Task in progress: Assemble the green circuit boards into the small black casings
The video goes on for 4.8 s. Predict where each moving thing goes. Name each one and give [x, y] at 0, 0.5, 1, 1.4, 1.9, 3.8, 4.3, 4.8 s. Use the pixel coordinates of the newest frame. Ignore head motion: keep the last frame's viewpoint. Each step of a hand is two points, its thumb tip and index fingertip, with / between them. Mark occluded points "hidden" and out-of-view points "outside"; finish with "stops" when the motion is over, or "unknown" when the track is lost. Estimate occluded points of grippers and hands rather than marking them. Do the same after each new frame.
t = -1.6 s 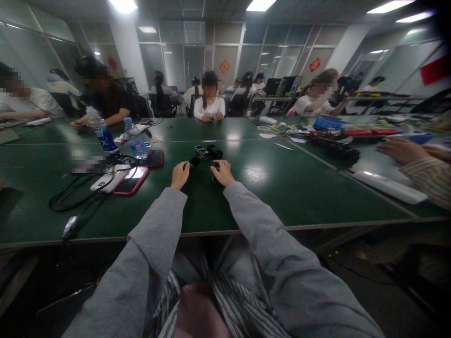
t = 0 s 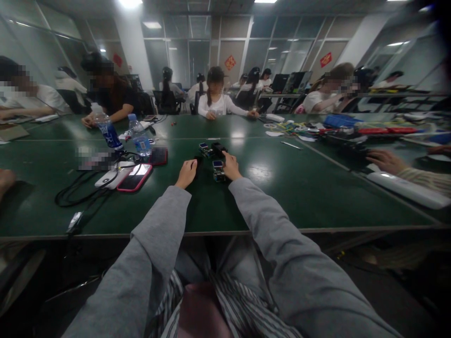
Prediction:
long black casing shell: [218, 150] [217, 151] [225, 160] [225, 160] [225, 162] [199, 168] stops
right hand: [223, 163]/[223, 151] [222, 162]/[220, 151] [235, 158]/[232, 156] [235, 157]/[233, 154] [233, 155]/[232, 158] [203, 164]/[201, 164] stops

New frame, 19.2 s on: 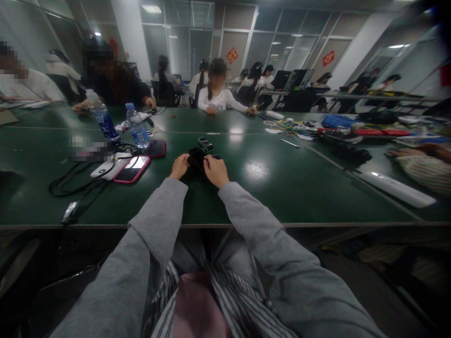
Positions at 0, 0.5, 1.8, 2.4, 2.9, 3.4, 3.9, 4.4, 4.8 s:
green circuit board with small screen: [216, 159] [216, 159] [216, 163] [219, 163] [220, 162] [220, 162] [218, 164] [219, 166] [224, 165]
long black casing shell: [197, 162] [198, 162] [202, 170] [197, 172] [202, 177] stops
right hand: [205, 160]/[203, 159] [205, 160]/[203, 159] [215, 167]/[217, 155] [200, 184]/[198, 175] [220, 167]/[224, 158] [222, 169]/[225, 162] [225, 172]/[221, 161] [221, 171]/[224, 163] [227, 168]/[228, 159]

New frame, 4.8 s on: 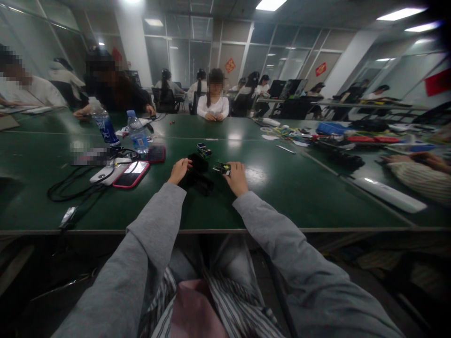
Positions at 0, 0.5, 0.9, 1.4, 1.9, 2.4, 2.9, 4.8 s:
long black casing shell: [201, 182] [201, 182] [201, 182] [199, 182] [215, 189] [285, 177] [332, 186] [319, 194]
right hand: [225, 173]/[226, 164] [216, 177]/[217, 167] [219, 172]/[217, 165] [205, 192]/[200, 179] [226, 187]/[222, 189] [284, 183]/[294, 174] [315, 179]/[334, 161] unknown

